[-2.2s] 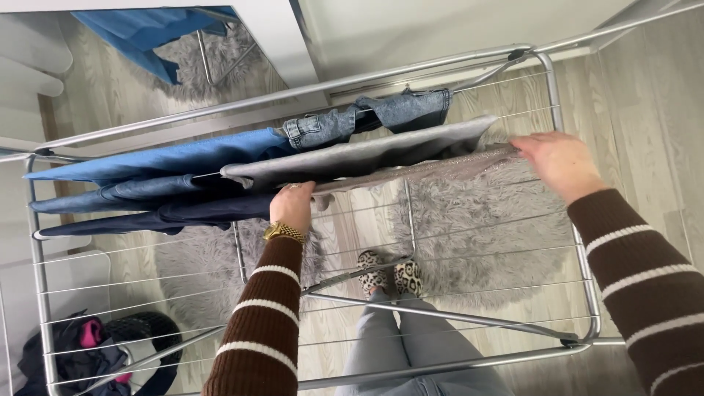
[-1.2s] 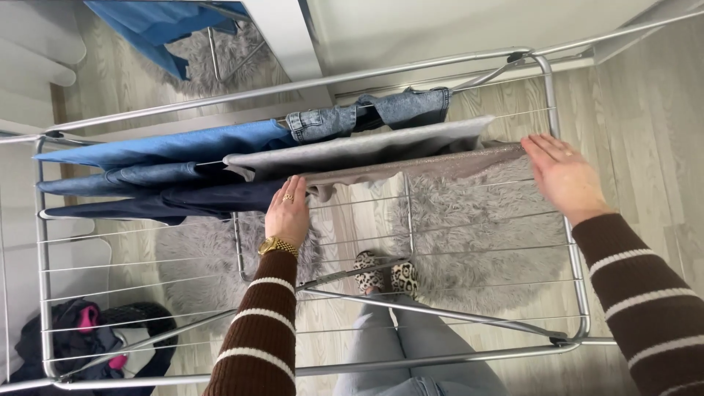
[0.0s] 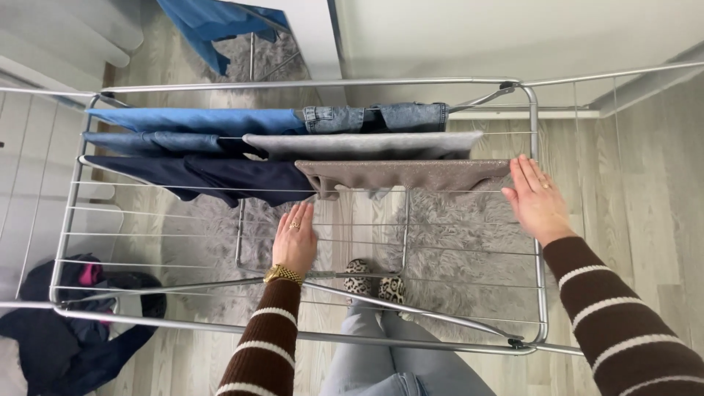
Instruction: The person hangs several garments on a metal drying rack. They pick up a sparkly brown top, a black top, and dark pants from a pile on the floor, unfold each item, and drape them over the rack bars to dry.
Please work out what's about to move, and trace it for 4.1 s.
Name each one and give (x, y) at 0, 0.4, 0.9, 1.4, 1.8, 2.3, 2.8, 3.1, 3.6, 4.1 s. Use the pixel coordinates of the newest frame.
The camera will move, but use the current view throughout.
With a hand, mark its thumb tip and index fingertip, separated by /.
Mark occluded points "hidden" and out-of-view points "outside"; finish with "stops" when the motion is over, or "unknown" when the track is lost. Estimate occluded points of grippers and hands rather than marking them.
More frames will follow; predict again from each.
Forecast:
left hand: (310, 230)/(311, 205) (305, 249)/(305, 228) (266, 269)/(266, 250) (181, 333)/(176, 315) outside/(108, 385) outside (45, 392)/(36, 383) (70, 359)/(58, 353) (111, 338)/(100, 330) (102, 331)/(86, 332)
right hand: (503, 191)/(513, 161) (506, 188)/(515, 160) (491, 188)/(502, 163) (386, 259)/(385, 241) (305, 315)/(300, 295) (222, 339)/(215, 322) (140, 355)/(130, 349) (148, 367)/(142, 367) (213, 371)/(216, 367) (121, 365)/(140, 363)

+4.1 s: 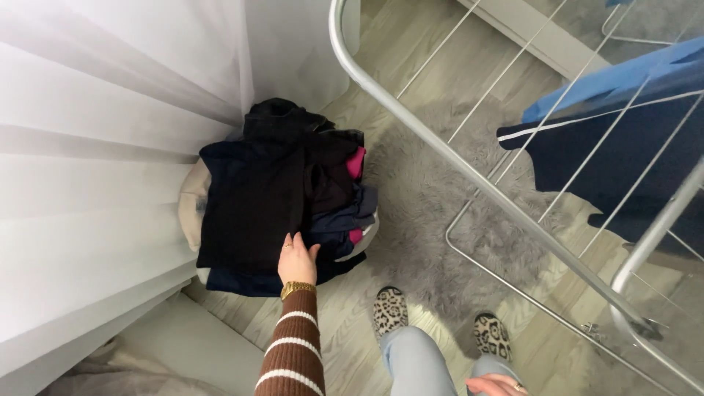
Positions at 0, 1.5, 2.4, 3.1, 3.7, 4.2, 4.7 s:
black top: (255, 207) outside hidden hidden hidden hidden hidden
left hand: (317, 246)/(296, 233) outside unknown
right hand: outside/(465, 379) outside unknown

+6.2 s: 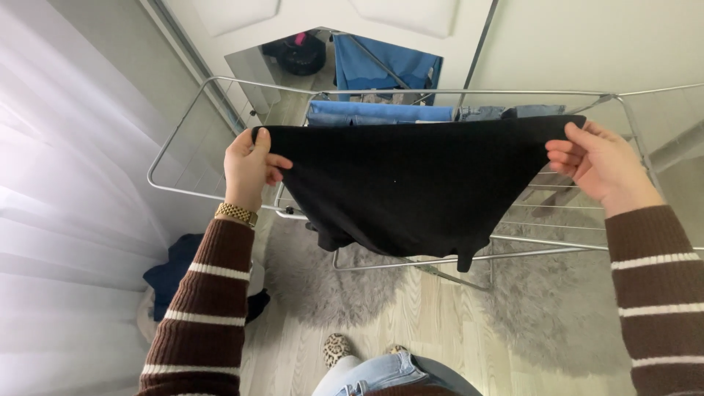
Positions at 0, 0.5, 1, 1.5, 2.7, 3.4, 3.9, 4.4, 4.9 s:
black top: (407, 185) (406, 184) (410, 180) (418, 180) (408, 183) (409, 214) (410, 221) (412, 228) (408, 215)
left hand: (264, 131)/(271, 128) (258, 117)/(266, 119) (265, 123)/(271, 130) (307, 163)/(301, 145) (336, 136)/(338, 123) (343, 166)/(343, 155) (347, 159)/(343, 153) (348, 160)/(341, 157) (332, 175)/(326, 159)
right hand: (565, 126)/(576, 134) (578, 113)/(596, 111) (589, 105)/(587, 100) (558, 151)/(560, 142) (479, 132)/(485, 126) (466, 159)/(472, 154) (465, 168)/(474, 164) (466, 171)/(476, 167) (477, 185)/(495, 172)

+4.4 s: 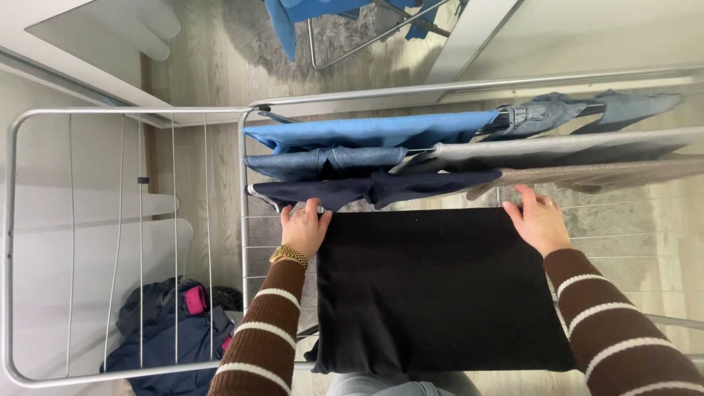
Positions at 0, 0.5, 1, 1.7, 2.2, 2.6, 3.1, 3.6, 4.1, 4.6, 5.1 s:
black top: (435, 288) (429, 277) (424, 267) (426, 271) (431, 276) (433, 284) (423, 282) (423, 277) (430, 287) (441, 291) (431, 280)
left hand: (330, 214)/(317, 206) (314, 256)/(298, 238) (322, 307)/(309, 303) (311, 306)/(305, 303) (308, 287)/(303, 284) (309, 274)/(303, 272) (316, 307)/(306, 302) (318, 312)/(306, 307) (311, 297)/(302, 294) (315, 280)/(308, 283) (310, 262)/(301, 259)
right hand: (507, 205)/(518, 191) (527, 235)/(557, 218) (534, 285)/(547, 276) (546, 281)/(552, 273) (556, 258)/(561, 251) (552, 246)/(556, 241) (537, 291)/(544, 282) (547, 301)/(552, 293) (559, 281)/(568, 272) (569, 271)/(572, 259) (552, 253)/(554, 246)

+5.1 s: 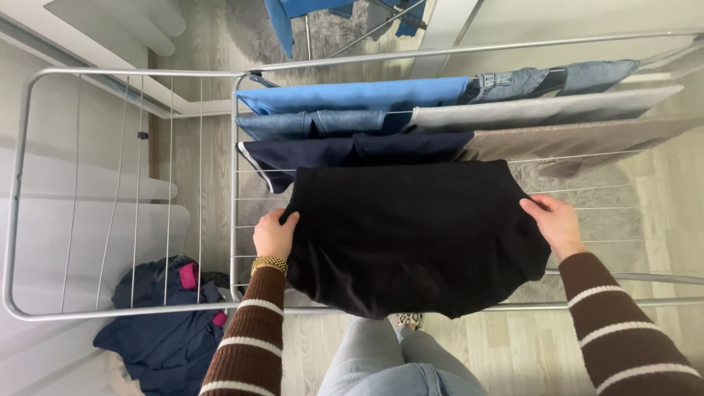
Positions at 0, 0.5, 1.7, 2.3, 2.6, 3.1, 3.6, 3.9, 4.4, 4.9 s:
black top: (412, 236) (408, 230) (410, 230) (417, 196) (412, 187) (415, 179) (411, 180) stops
left hand: (296, 213)/(289, 215) (299, 230)/(284, 228) (297, 229)/(277, 219) (298, 211)/(291, 218) (304, 190)/(289, 203) (265, 166)/(255, 189) (257, 175)/(276, 195) (258, 177)/(279, 193) (259, 175)/(286, 185) (265, 180)/(288, 178)
right hand: (523, 202)/(526, 199) (509, 229)/(518, 228) (526, 226)/(520, 201) (550, 199)/(542, 190) (561, 187)/(533, 180) (567, 182)/(556, 194) (564, 171)/(537, 186) (563, 170)/(530, 184) (543, 169)/(521, 185) (538, 169)/(523, 186)

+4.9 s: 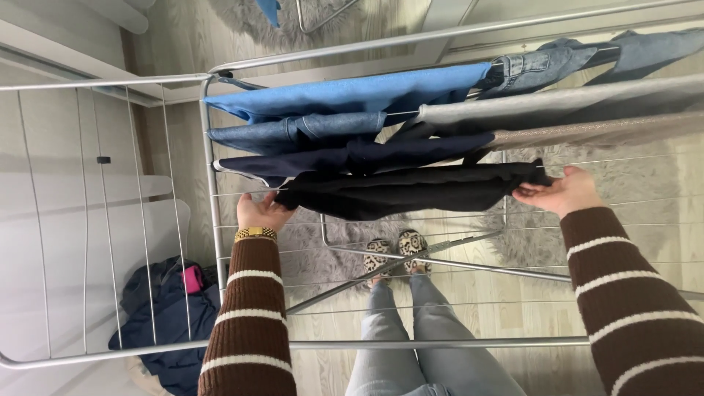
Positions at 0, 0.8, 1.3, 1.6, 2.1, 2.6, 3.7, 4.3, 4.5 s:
black top: (409, 189) (413, 180) (412, 187) (405, 194) (399, 182) (403, 182) (348, 189) (341, 188) (334, 188)
left hand: (247, 196)/(274, 189) (302, 188)/(302, 196) (291, 196)/(283, 192) (277, 214)/(271, 210) (287, 200)/(280, 193) (292, 192)/(285, 194) (237, 214)/(228, 197) (278, 210)/(248, 189) (272, 206)/(237, 189)
right hand: (564, 171)/(544, 187) (526, 175)/(528, 168) (534, 182)/(540, 177) (535, 193)/(542, 186) (525, 188)/(531, 171) (513, 180)/(524, 172) (486, 171)/(484, 167) (452, 211)/(450, 180) (443, 214)/(442, 182)

